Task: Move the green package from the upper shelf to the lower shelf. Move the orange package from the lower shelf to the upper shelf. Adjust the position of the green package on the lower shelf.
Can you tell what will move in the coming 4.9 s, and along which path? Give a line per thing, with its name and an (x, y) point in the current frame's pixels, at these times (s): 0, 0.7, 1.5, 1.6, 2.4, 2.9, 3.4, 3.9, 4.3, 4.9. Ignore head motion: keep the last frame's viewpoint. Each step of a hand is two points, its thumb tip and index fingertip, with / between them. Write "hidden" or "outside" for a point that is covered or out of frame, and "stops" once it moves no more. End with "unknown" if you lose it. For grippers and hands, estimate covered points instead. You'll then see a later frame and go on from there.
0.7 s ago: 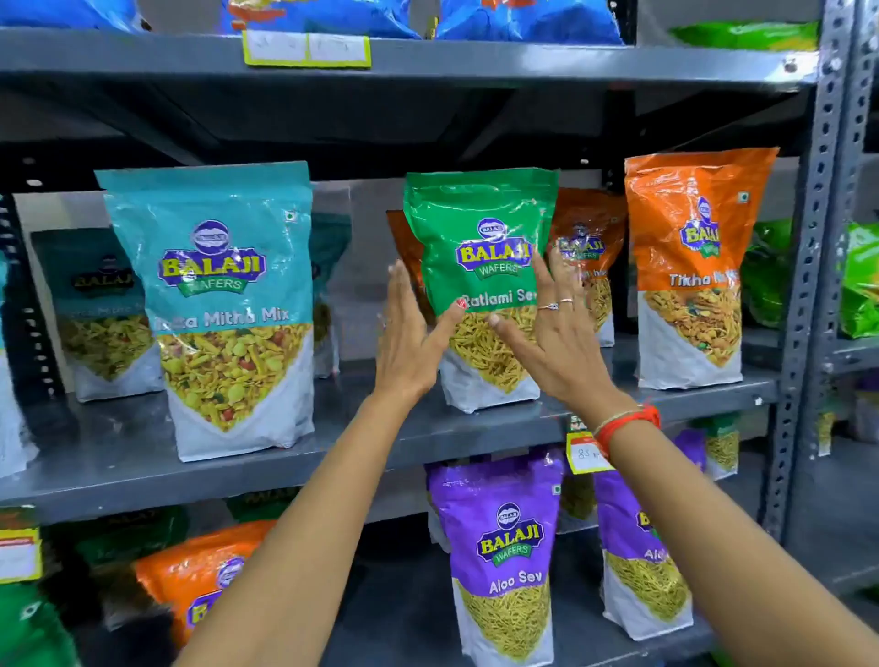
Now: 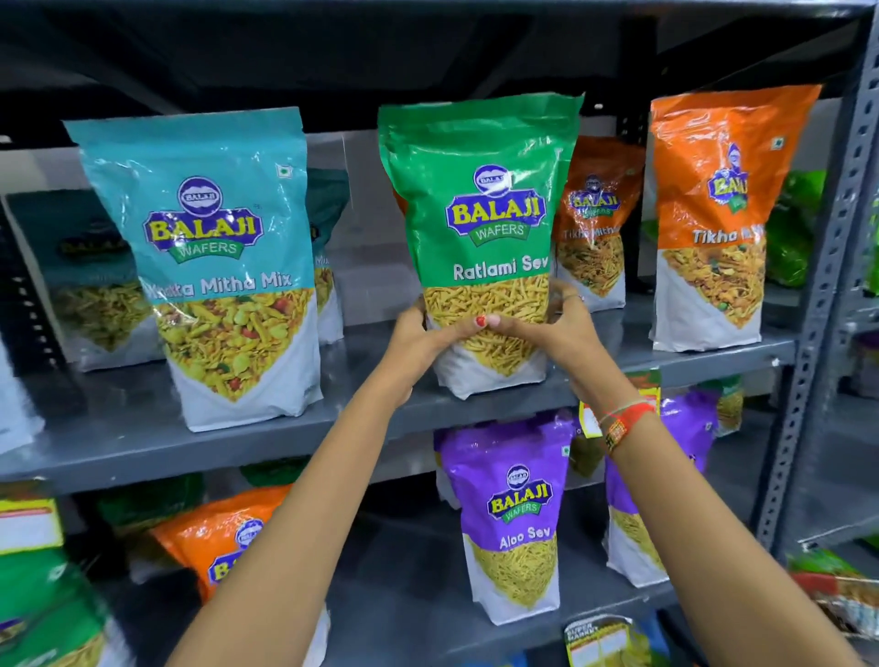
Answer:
green Balaji Ratlami Sev package: (488, 245) (441, 502) (384, 540) stops
orange Balaji Tikha Mitha Mix package: (231, 561) (231, 561) (231, 561) (231, 561) (237, 569) (162, 608) (286, 479) (464, 236) (489, 245) (483, 272)
left hand: (479, 325)/(461, 304) (417, 596)/(402, 546) (374, 604)/(356, 574) (371, 617)/(353, 587) (252, 647)/(233, 610) outside (309, 590)/(280, 529) (468, 338)/(438, 313) (489, 316)/(451, 311) (355, 528)/(344, 509)
right hand: (487, 327)/(527, 290) (425, 598)/(489, 529) (371, 603)/(427, 551) (372, 608)/(430, 556) (249, 649)/(306, 588) outside/(250, 619) (326, 595)/(383, 515) (487, 331)/(535, 279) (507, 320)/(537, 286) (450, 555)/(458, 532)

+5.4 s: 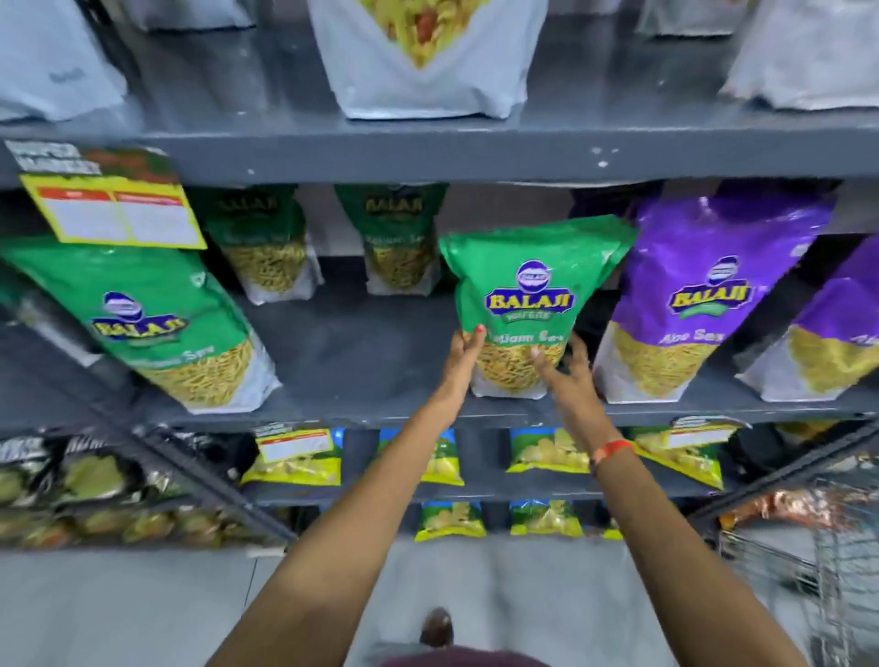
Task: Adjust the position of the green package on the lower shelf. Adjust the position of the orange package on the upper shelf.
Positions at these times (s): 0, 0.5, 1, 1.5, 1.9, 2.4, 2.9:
green Balaji Ratlami Sev package: (526, 305) (404, 307) (378, 317) stops
orange Balaji Tikha Mitha Mix package: (691, 14) (691, 14) (691, 14) (691, 14) (691, 14) (691, 14) outside
left hand: (480, 332)/(480, 327) (367, 335)/(369, 326) (343, 348)/(345, 338) (346, 350)/(349, 341) (325, 358)/(318, 337) (739, 125)/(753, 59) outside
right hand: (530, 357)/(555, 333) (418, 356)/(442, 331) (394, 369)/(423, 341) (393, 367)/(427, 337) (455, 359)/(474, 338) outside outside

